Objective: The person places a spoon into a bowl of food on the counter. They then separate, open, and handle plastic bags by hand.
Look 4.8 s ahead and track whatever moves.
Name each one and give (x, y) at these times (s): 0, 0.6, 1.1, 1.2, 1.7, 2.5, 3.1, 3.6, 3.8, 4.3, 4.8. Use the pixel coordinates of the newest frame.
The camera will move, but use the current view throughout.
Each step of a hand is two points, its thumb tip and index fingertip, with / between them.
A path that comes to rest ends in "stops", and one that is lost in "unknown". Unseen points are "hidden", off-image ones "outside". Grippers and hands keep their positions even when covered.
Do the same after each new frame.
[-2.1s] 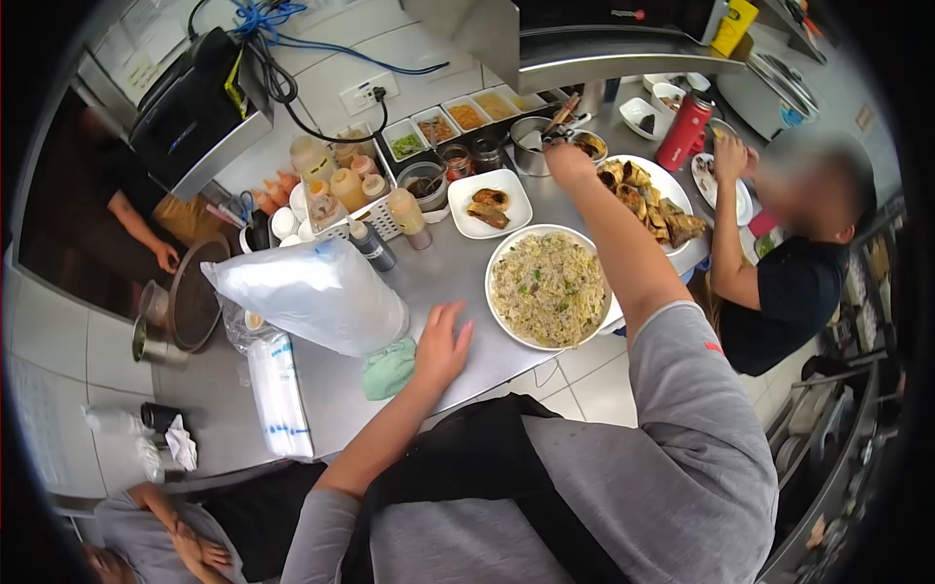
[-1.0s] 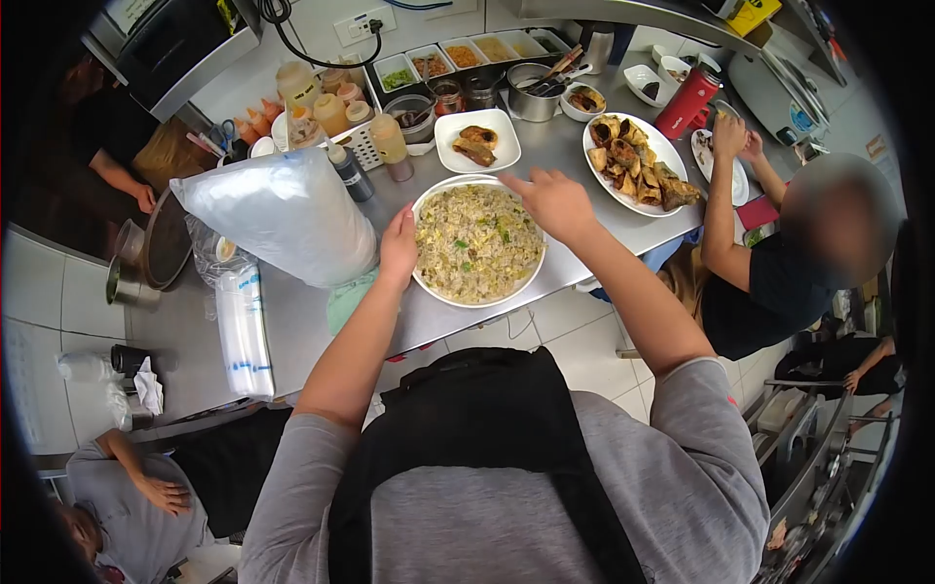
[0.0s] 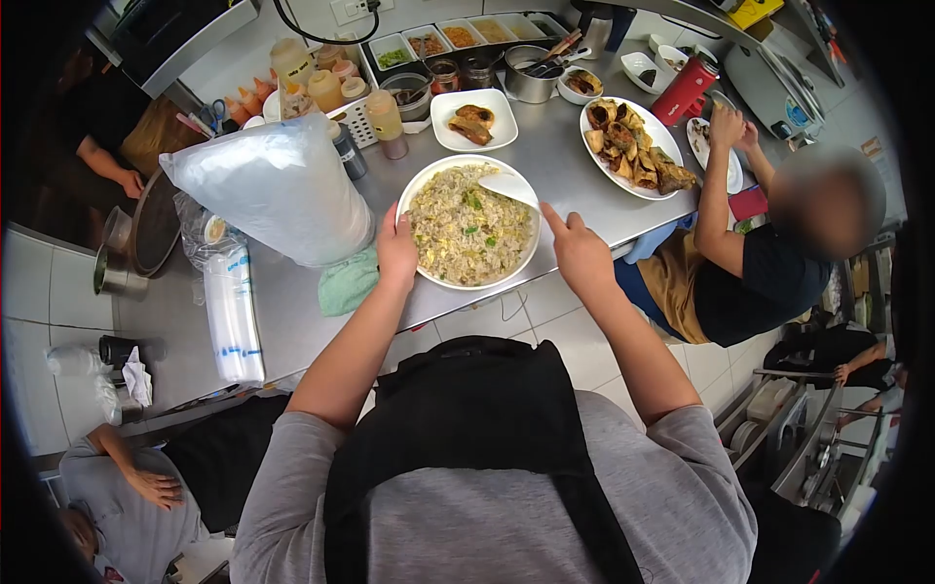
white serving spoon: (510, 190) (516, 191) (539, 60) (545, 56) (531, 69) (531, 69) hidden hidden hidden hidden hidden
green cloth: (348, 283) (348, 283) (348, 283) (348, 283) (338, 291) (297, 299) (292, 315) (287, 330) stops
clear plastic bag with blue print: (232, 317) (232, 317) (232, 317) (232, 317) (232, 317) (231, 318) (172, 337) (222, 333) (228, 323) (251, 308) (264, 310)
left hand: (403, 211)/(399, 198) (394, 211)/(390, 196) (369, 249)/(362, 221) (360, 277)/(352, 250) (339, 302)/(336, 285) (223, 348)/(219, 340) (123, 322)/(133, 319) (160, 319)/(163, 297) (163, 300)/(170, 286) (170, 270)/(180, 257) (171, 262)/(184, 271)
right hand: (563, 236)/(547, 203) (539, 240)/(539, 206) (581, 99)/(576, 75) (576, 72)/(567, 57) (441, 128)/(430, 117) (336, 306)/(337, 295) (158, 349)/(150, 307) (190, 311)/(200, 311) (194, 306)/(207, 302) (222, 279)/(236, 281) (244, 311)/(250, 308)

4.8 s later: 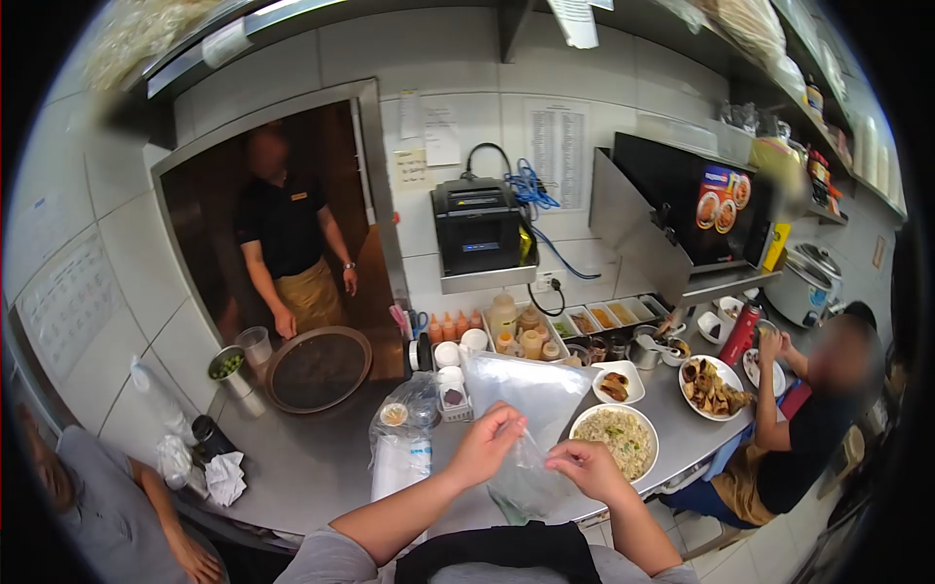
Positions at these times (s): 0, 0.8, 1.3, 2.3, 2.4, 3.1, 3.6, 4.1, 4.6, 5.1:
clear plastic bag with blue print: (529, 473) (532, 487) (527, 473) (519, 467) (539, 455) (530, 402) (524, 386) (524, 392) stops
left hand: (518, 417)/(517, 427) (521, 442)/(515, 438) (495, 446)/(511, 445) (477, 422)/(493, 393) (491, 448)/(515, 411) (464, 387)/(478, 381) (473, 375)/(478, 364) (477, 401)/(480, 392) (481, 425)/(482, 414) (482, 400)/(488, 398)
right hand: (550, 462)/(552, 462) (553, 475)/(553, 461) (551, 498)/(556, 482) (564, 491)/(561, 463) (589, 459)/(594, 434) (597, 396)/(599, 377) (572, 375)/(568, 373) (563, 386)/(557, 389) (565, 406)/(560, 407) (564, 415)/(558, 415)

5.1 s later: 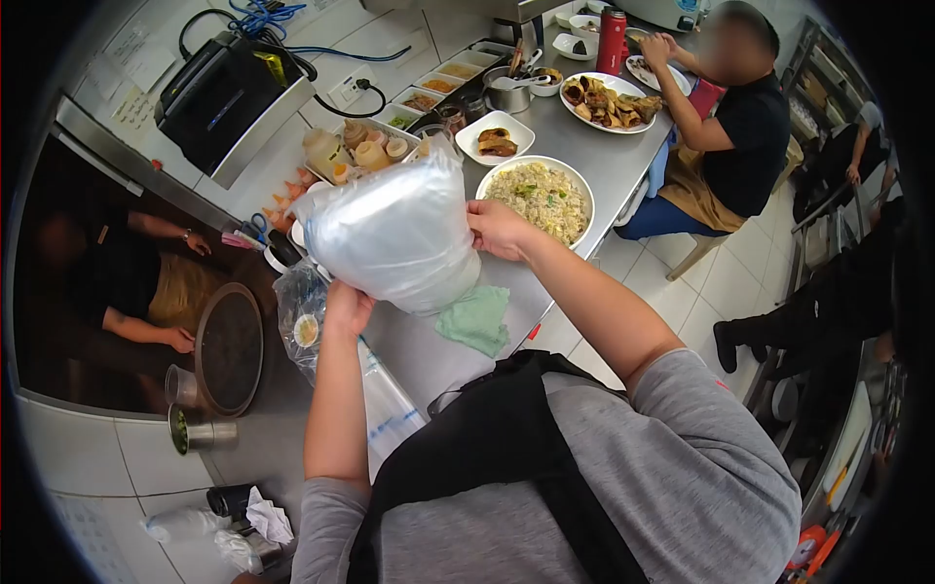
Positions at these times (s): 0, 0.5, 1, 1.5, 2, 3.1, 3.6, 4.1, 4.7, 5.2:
puffed stack of nested plastic bags: (397, 234) (397, 234) (411, 237) (410, 237) (416, 239) (414, 235) (407, 235) (403, 229) stops
clear plastic bag with blue print: (393, 222) (396, 222) (412, 234) (412, 230) (416, 233) (413, 231) (406, 231) stops
clear plastic bag with blue print: hidden hidden hidden hidden hidden (348, 394) (348, 394) (348, 394) (351, 406) (361, 416)
left hand: (355, 256)/(362, 248) (382, 263)/(390, 263) (398, 294)/(392, 284) (369, 293)/(348, 277) (387, 295)/(376, 268) (472, 343)/(462, 323) (420, 294)/(378, 273) (455, 354)/(446, 335) (354, 414)/(351, 409) (313, 407)/(320, 399)
right hand: (454, 210)/(448, 213) (458, 224)/(455, 228) (476, 245)/(472, 249) (472, 254)/(465, 227) (470, 251)/(464, 250) (478, 330)/(474, 306) (450, 281)/(460, 228) (472, 322)/(481, 268) (398, 395)/(369, 385) (388, 361)/(356, 334)

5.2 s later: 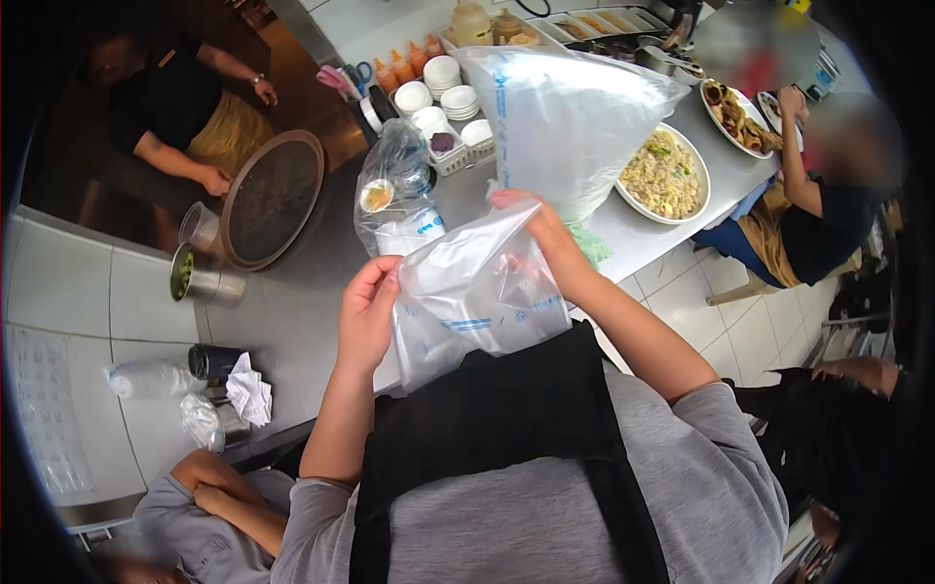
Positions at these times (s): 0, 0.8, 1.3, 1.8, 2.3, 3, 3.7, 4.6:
clear plastic bag with blue print: (473, 295) (642, 253) (709, 262) (717, 249) (691, 231) (678, 251) (672, 241) (638, 234)
left hand: (398, 269)/(408, 263) (647, 285)/(640, 256) (672, 237)/(676, 231) (671, 211)/(687, 206) (663, 212)/(657, 199) (664, 231)/(651, 234) (609, 202)/(601, 191) (630, 239)/(637, 219)
right hand: (509, 245)/(497, 199) (658, 264)/(667, 250) (731, 241)/(733, 233) (726, 228)/(728, 221) (703, 213)/(701, 213) (681, 197)/(681, 208) (676, 234)/(673, 216) (665, 207)/(656, 180)

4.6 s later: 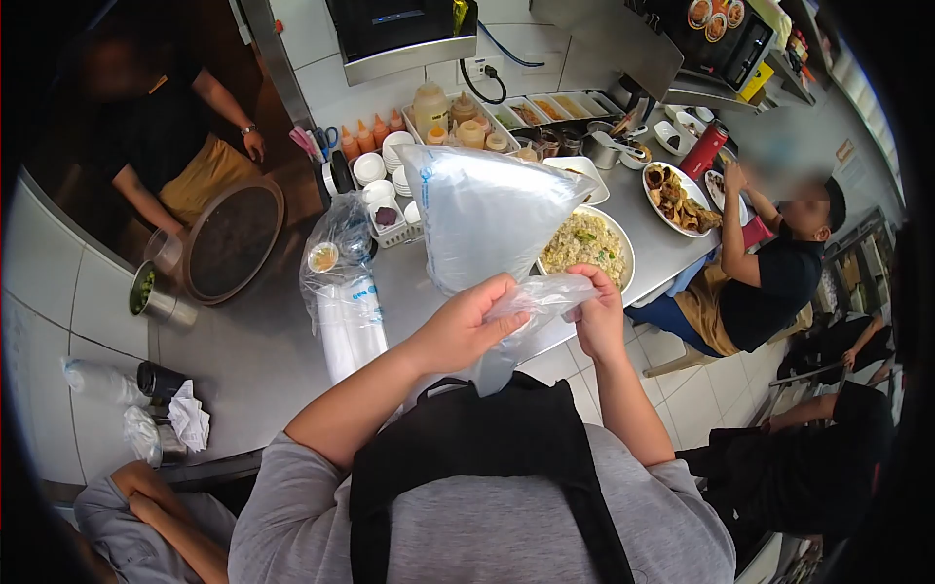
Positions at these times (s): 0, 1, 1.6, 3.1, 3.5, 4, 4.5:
puffed stack of nested plastic bags: (486, 213) (486, 213) (486, 213) (486, 213) (483, 234) (483, 232) (479, 224)
clear plastic bag with blue print: (526, 318) (539, 313) (530, 320) (489, 220) (486, 235) (488, 232) (482, 227)
left hand: (516, 323)/(525, 306) (498, 265)/(491, 259) (472, 294)/(480, 281) (432, 222)/(445, 218) (420, 252)/(428, 240) (420, 258)/(426, 244) (434, 218)/(443, 220)
right hand: (569, 292)/(562, 268) (586, 320)/(578, 298) (587, 321)/(578, 286) (524, 229)/(518, 223) (524, 266)/(524, 259) (527, 277)/(520, 276) (526, 252)/(520, 250)

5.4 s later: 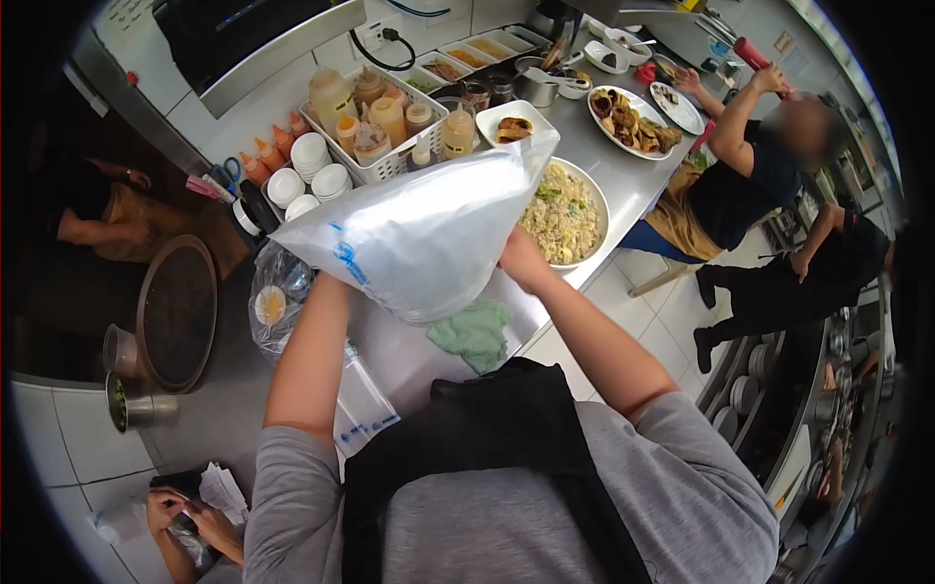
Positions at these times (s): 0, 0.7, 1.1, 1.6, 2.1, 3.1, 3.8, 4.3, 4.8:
green cloth: (472, 334) (472, 334) (472, 334) hidden hidden (471, 366) (440, 366) (440, 366) hidden
puffed stack of nested plastic bags: (427, 237) (415, 244) (416, 272) (406, 348) (395, 329) (408, 266) (425, 238) stops
clear plastic bag with blue print: (427, 232) (414, 242) (415, 268) (405, 345) (395, 326) (408, 263) (425, 234) stops
clear plastic bag with blue print: (362, 397) (362, 397) (362, 397) (362, 397) (362, 397) (362, 397) (362, 397) (350, 431) (466, 428)
left hand: (358, 207)/(375, 205) (358, 212)/(379, 209) (338, 267)/(367, 256) (315, 336)/(346, 317) (340, 356)/(357, 343) (425, 364)/(412, 356) (393, 374)/(380, 356) (336, 397)/(333, 394) (450, 360)/(457, 364)
right hand: (480, 230)/(473, 226) (460, 230)/(455, 232) (481, 261)/(474, 253) (479, 317)/(473, 313) (467, 321)/(463, 323) (495, 356)/(492, 343) (459, 318)/(483, 285) (464, 336)/(473, 325) (489, 405)/(481, 394)

